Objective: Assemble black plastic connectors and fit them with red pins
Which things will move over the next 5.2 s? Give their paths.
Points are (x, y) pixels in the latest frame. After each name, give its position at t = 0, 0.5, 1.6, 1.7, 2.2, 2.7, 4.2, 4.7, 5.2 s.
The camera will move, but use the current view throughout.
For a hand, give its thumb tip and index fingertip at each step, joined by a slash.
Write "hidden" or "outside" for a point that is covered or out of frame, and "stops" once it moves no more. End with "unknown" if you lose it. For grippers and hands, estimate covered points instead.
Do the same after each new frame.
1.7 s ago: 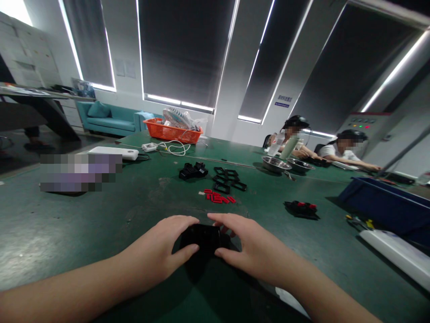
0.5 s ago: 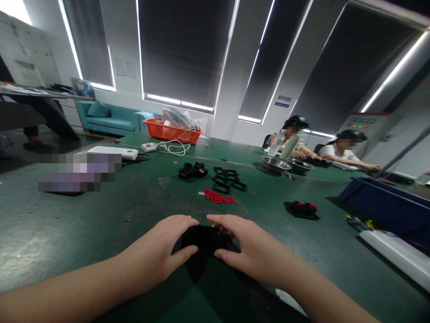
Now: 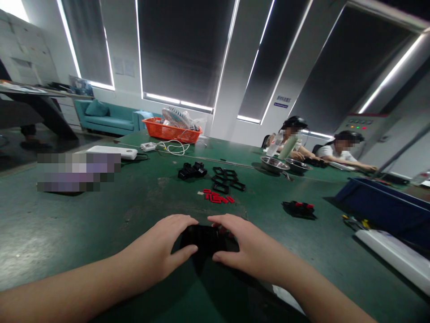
right hand: (216, 258)/(206, 221) (215, 254)/(209, 231) (214, 255)/(206, 229) stops

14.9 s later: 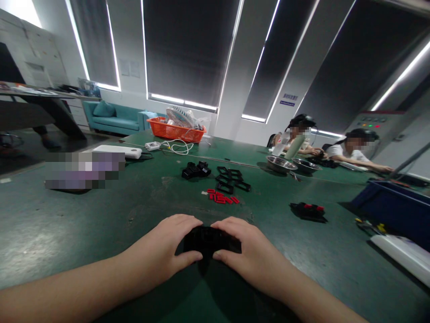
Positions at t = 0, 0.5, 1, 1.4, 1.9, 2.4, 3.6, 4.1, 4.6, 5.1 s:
left hand: (194, 252)/(203, 230) (195, 255)/(204, 232) (195, 259)/(206, 233) stops
right hand: (217, 256)/(208, 234) (216, 259)/(207, 233) (214, 264)/(203, 234) (213, 262)/(202, 241) (214, 263)/(204, 245) stops

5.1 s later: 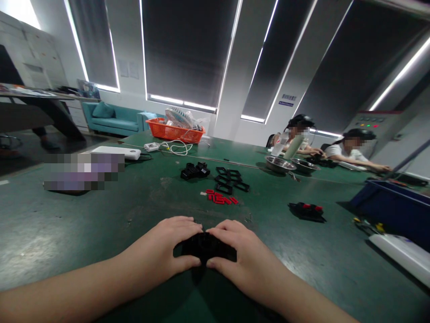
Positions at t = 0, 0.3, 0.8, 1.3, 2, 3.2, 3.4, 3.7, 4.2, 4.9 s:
left hand: (194, 260)/(207, 235) (193, 261)/(205, 233) (193, 261)/(205, 234) (194, 262)/(205, 233) (193, 263)/(205, 235) (194, 265)/(204, 233) (196, 261)/(204, 231) (194, 260)/(204, 241) (193, 259)/(204, 245) (193, 258)/(203, 248)

